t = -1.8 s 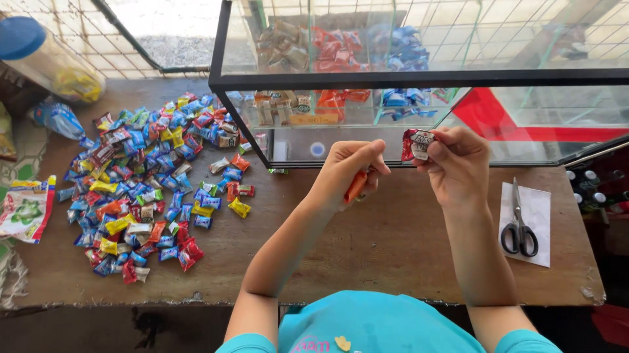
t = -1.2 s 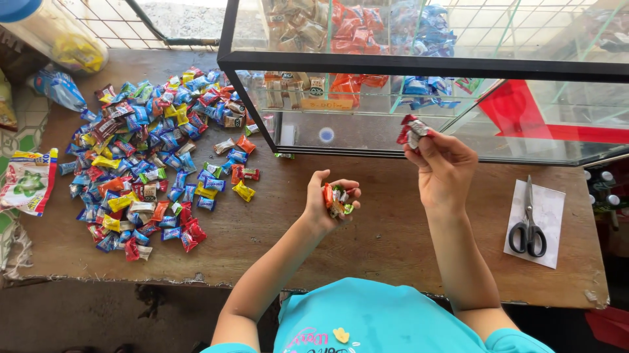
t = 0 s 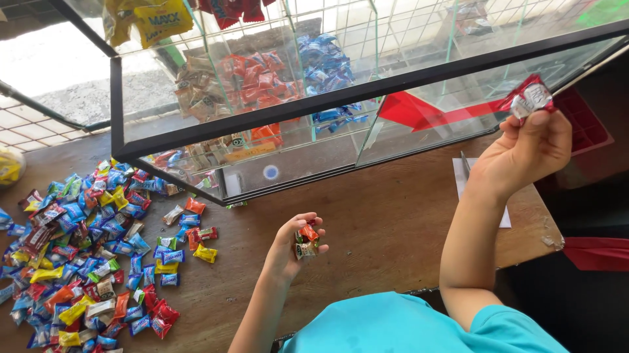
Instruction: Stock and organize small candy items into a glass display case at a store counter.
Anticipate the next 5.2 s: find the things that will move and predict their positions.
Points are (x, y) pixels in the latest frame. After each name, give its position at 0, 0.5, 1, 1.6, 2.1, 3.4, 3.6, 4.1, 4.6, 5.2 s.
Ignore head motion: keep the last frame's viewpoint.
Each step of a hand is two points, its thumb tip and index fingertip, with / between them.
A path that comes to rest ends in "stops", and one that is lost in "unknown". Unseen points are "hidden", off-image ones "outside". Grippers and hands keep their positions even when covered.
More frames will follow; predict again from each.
red and white wrapped candy: (529, 99) outside hidden hidden hidden hidden hidden hidden hidden hidden
orange wrapped candy: (309, 233) (322, 233) (324, 228) (312, 200) (293, 142) hidden hidden hidden hidden hidden
green wrapped candy: hidden hidden hidden (297, 213) (295, 218) (294, 220) (294, 220) (453, 108) hidden hidden
brown and cream wrapped candy: (307, 250) (313, 253) (311, 253) (310, 234) (295, 235) (288, 242) (283, 242) (300, 236) (305, 235) (309, 237)
red and white wrapped candy: hidden hidden hidden hidden (294, 204) (287, 207) (284, 209) (297, 217) (302, 217) (304, 215)
left hand: (302, 222)/(314, 215) (319, 233)/(325, 214) (317, 224)/(323, 215) (302, 194)/(304, 196) (275, 202)/(291, 192) (281, 230)/(290, 196) (277, 229)/(285, 196) (288, 221)/(294, 199) (296, 232)/(306, 200) (301, 229)/(308, 194)
right hand: (544, 113)/(538, 113) outside outside (318, 213)/(313, 191) (288, 149)/(295, 144) (303, 238)/(278, 230) (307, 235)/(285, 230) (452, 105)/(470, 102) unknown

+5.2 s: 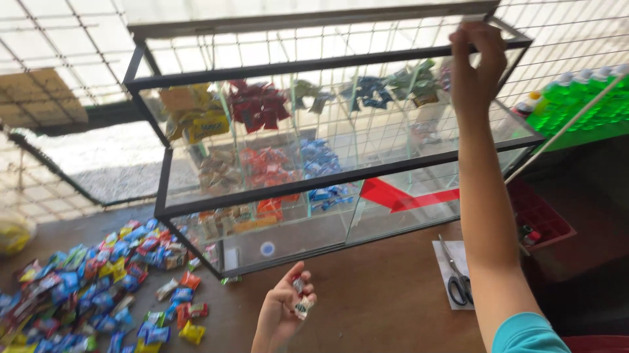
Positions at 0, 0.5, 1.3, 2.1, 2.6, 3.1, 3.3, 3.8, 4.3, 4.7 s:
brown and cream wrapped candy: (302, 308) (289, 282) (245, 280) hidden hidden hidden hidden hidden hidden hidden
red and white wrapped candy: (298, 285) (277, 254) (269, 297) (263, 285) (311, 160) (407, 96) (503, 48) hidden hidden hidden
left hand: (295, 300)/(303, 264) (280, 288)/(271, 231) (272, 289)/(259, 261) (255, 292)/(247, 291) (234, 307)/(233, 290) (228, 301)/(232, 289) (241, 291)/(246, 280) (250, 285)/(254, 276) (200, 289)/(148, 282) (161, 287)/(117, 283)
right hand: (449, 39)/(449, 41) (302, 292)/(304, 267) (256, 282)/(259, 271) (273, 290)/(265, 275) (305, 178)/(338, 184) (390, 107)/(411, 124) (479, 44)/(493, 55) (499, 43)/(502, 40) (339, 221)/(336, 219) (294, 295)/(290, 297)

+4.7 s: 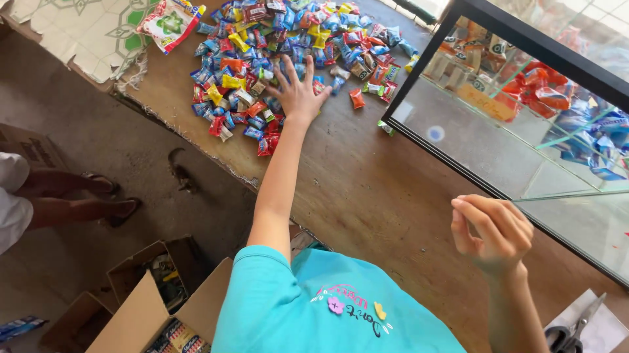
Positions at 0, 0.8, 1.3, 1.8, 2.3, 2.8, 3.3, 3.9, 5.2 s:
blue wrapped candy: hidden hidden (418, 202) (412, 208) (416, 202) (421, 201) (554, 157) hidden hidden
green wrapped candy: hidden (352, 132) (440, 211) (431, 216) (437, 211) (436, 214) (435, 216) (433, 198) hidden
yellow Maxx candies: hidden (332, 139) (410, 202) (408, 207) (412, 198) (414, 200) (414, 205) (404, 194) (390, 179)
teal wrapped candy: hidden hidden (439, 179) (438, 190) (442, 180) (446, 180) (442, 193) (432, 174) (416, 161)
red and white wrapped candy: hidden hidden (424, 188) (421, 194) (426, 185) (428, 188) (426, 195) (415, 180) (403, 163)
left hand: (330, 89)/(308, 56) (346, 107)/(349, 95) (433, 176)/(444, 170) (432, 185)/(444, 178) (434, 177)/(448, 169) (439, 178)/(452, 173) (438, 186)/(448, 180) (428, 170)/(439, 165) (409, 154)/(424, 148)
right hand: (462, 202)/(460, 200) (421, 205)/(421, 204) (433, 198)/(447, 188) (492, 194)/(497, 195) (505, 174)/(515, 162) (429, 206)/(432, 195) (560, 161)/(558, 158) (434, 207)/(441, 191) unknown

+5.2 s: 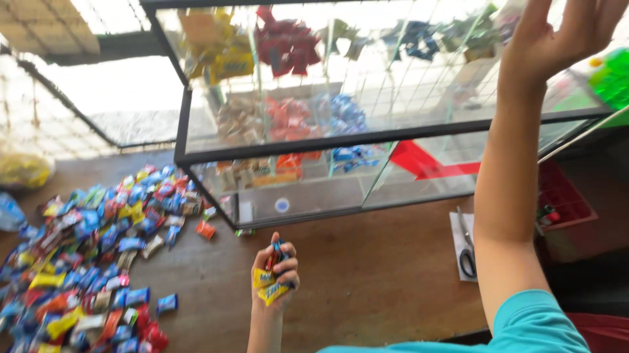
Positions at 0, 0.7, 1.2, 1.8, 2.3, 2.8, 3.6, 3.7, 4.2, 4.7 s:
yellow Maxx candies: (267, 285) (288, 271) (296, 285) (292, 235) hidden hidden hidden hidden hidden hidden
teal wrapped candy: (278, 251) (302, 232) (297, 239) (302, 252) (281, 263) (278, 262) (293, 252) (300, 229) (354, 193) (433, 109)
red and white wrapped candy: (270, 261) (292, 245) (285, 252) (295, 266) (272, 278) (269, 278) (276, 268) (279, 270) (277, 275) (270, 270)
left hand: (270, 250)/(275, 238) (292, 234)/(298, 219) (291, 242)/(297, 227) (295, 251)/(303, 244) (273, 261)/(276, 252) (268, 260)/(273, 248) (277, 252)/(291, 235) (280, 252)/(297, 241) (278, 257)/(295, 250) (271, 254)/(284, 253)

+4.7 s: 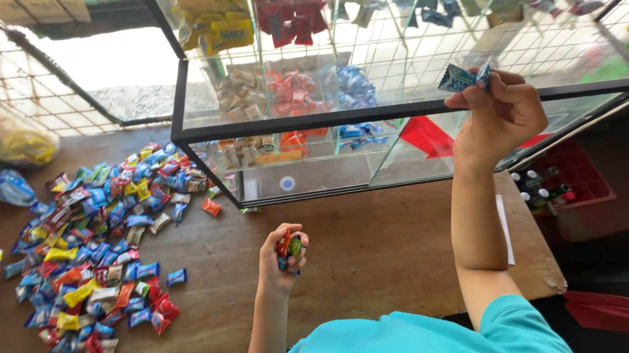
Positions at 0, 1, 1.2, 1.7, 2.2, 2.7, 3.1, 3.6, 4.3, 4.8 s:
teal wrapped candy: (465, 77) (456, 63) (454, 60) hidden hidden hidden hidden hidden hidden hidden
red and white wrapped candy: (282, 245) (286, 242) (288, 241) (291, 243) (314, 217) (327, 214) (327, 216) (333, 205) (343, 201) (403, 163)
orange wrapped candy: (287, 238) (291, 237) (292, 234) (297, 234) (313, 233) (333, 224) (327, 225) (332, 219) (342, 218) hidden
green wrapped candy: (295, 246) (299, 242) (300, 242) (306, 242) (328, 236) (315, 238) (304, 236) (307, 236) (313, 237) (313, 239)
left hand: (283, 230)/(296, 228) (286, 228)/(297, 227) (287, 226)/(299, 225) (291, 225)/(303, 221) (299, 208)/(323, 199) (322, 221)/(328, 223) (326, 229)/(322, 228) (328, 229)/(323, 228) (331, 228)/(328, 230) (330, 228)/(326, 234)

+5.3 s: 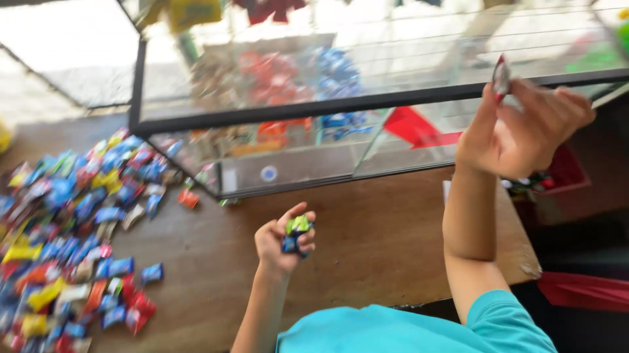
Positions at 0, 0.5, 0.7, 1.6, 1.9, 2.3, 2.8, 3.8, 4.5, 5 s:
green wrapped candy: (298, 226) (321, 214) (320, 194) (298, 205) (285, 205) (271, 206) (277, 196) (305, 200) outside hidden
blue wrapped candy: (290, 244) (319, 234) (322, 212) (317, 188) hidden hidden hidden hidden hidden hidden
blue wrapped candy: hidden hidden hidden (315, 211) (306, 204) (308, 184) hidden hidden hidden hidden
left hand: (280, 228)/(302, 205) (313, 225)/(325, 201) (320, 199)/(322, 180) (303, 205)/(300, 193) (292, 200)/(291, 201) (277, 200)/(283, 205) (269, 198)/(284, 188) (288, 201)/(294, 210) (294, 211)/(305, 219) (260, 210)/(268, 213)
right hand: (492, 86)/(505, 102) outside (387, 145)/(390, 135) (320, 188)/(322, 180) (333, 136)/(334, 130) (317, 171)/(317, 170) (297, 210)/(292, 197) (315, 200)/(315, 189) outside (401, 129)/(406, 131)

